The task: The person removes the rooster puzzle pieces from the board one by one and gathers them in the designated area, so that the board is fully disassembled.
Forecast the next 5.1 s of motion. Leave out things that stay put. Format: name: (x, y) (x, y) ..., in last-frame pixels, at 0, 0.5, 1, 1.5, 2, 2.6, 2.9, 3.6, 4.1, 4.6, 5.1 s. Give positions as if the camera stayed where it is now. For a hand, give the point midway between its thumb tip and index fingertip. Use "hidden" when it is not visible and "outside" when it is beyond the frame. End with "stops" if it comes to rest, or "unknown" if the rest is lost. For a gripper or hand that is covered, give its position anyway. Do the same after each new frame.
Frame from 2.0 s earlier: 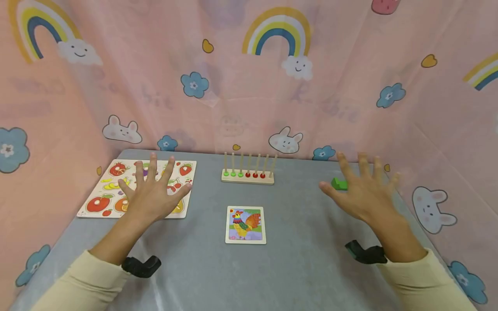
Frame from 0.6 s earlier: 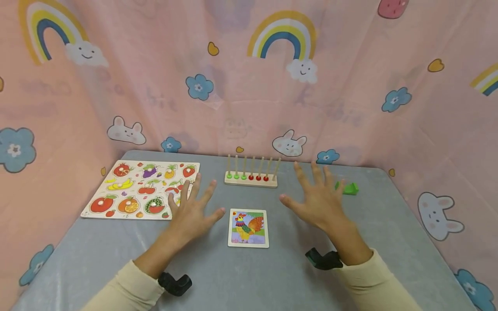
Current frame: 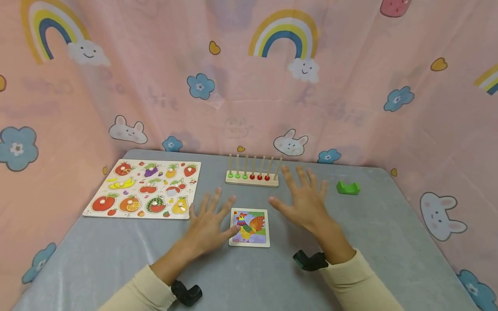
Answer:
rooster head puzzle piece: (240, 217) (240, 217) (240, 217) (240, 217) (240, 217) (239, 216) (239, 216) (239, 216) (240, 216) (241, 215) (247, 205)
left hand: (245, 210) (252, 224) (253, 234) stops
right hand: (283, 182) (273, 186) (264, 190) (253, 196) (246, 206) (246, 216) (245, 217) (247, 214) (247, 214) (246, 214) (255, 204)

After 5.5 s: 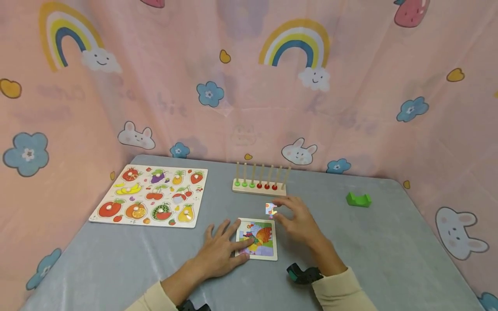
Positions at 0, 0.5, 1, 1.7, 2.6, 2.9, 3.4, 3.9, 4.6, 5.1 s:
rooster head puzzle piece: (271, 209) (295, 205) (313, 205) (312, 214) (312, 218) stops
right hand: (280, 208) (304, 204) (321, 203) (320, 213) (321, 210) (316, 207) (304, 204) (290, 205) (268, 210) (261, 218)

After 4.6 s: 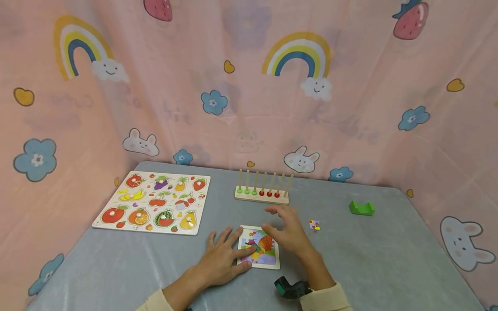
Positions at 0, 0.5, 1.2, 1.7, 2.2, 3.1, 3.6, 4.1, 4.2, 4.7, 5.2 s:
light blue puzzle piece: (258, 234) (258, 234) (259, 234) (259, 234) (259, 234) (259, 233) (260, 232) (266, 223) (269, 222) (286, 216) (308, 215)
right hand: (271, 217) (263, 225) (263, 232) (263, 234) (262, 232) (262, 233) (265, 230) (272, 222) (275, 220) (293, 215) (313, 213)

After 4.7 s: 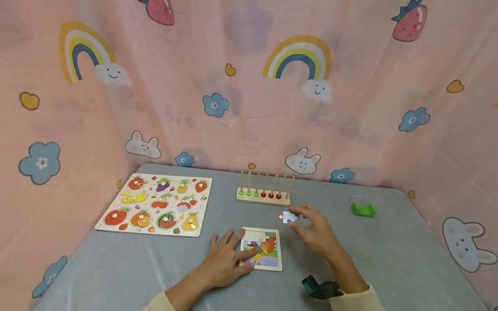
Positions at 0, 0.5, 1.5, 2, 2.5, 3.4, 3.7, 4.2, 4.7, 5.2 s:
light blue puzzle piece: (288, 217) (309, 216) (344, 218) (345, 226) (344, 230) stops
right hand: (294, 216) (314, 214) (349, 216) (351, 222) (348, 227) (349, 213) (341, 209) (328, 209) (311, 213) (294, 217)

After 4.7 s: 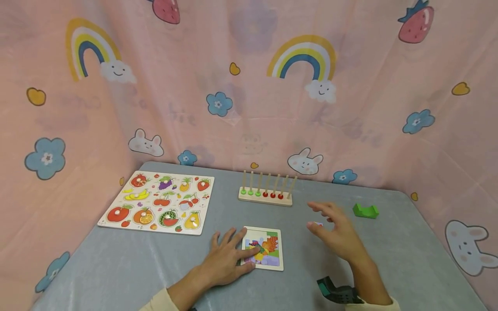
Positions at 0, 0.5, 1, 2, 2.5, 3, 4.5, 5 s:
green and orange puzzle piece: (272, 238) (272, 238) (272, 238) (272, 237) (272, 237) (272, 237) (287, 227) (309, 222)
right hand: (313, 213) (296, 217) (282, 224) (276, 236) (275, 235) (275, 236) (295, 225) (315, 219)

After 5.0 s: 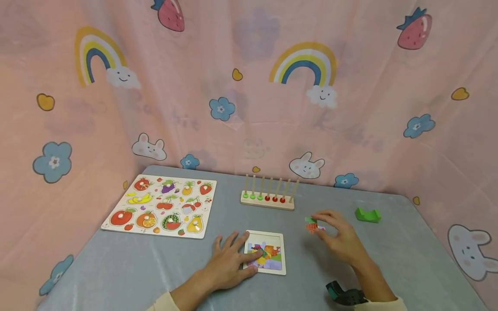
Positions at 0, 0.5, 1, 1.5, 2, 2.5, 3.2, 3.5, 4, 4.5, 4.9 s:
green and orange puzzle piece: (311, 225) (333, 223) (354, 227) (366, 230) (370, 236) (372, 242) hidden hidden hidden (373, 243) (373, 243)
right hand: (318, 223) (339, 221) (359, 223) (372, 226) (375, 231) (378, 238) (372, 227) (362, 224) (343, 223) (318, 226) (305, 227)

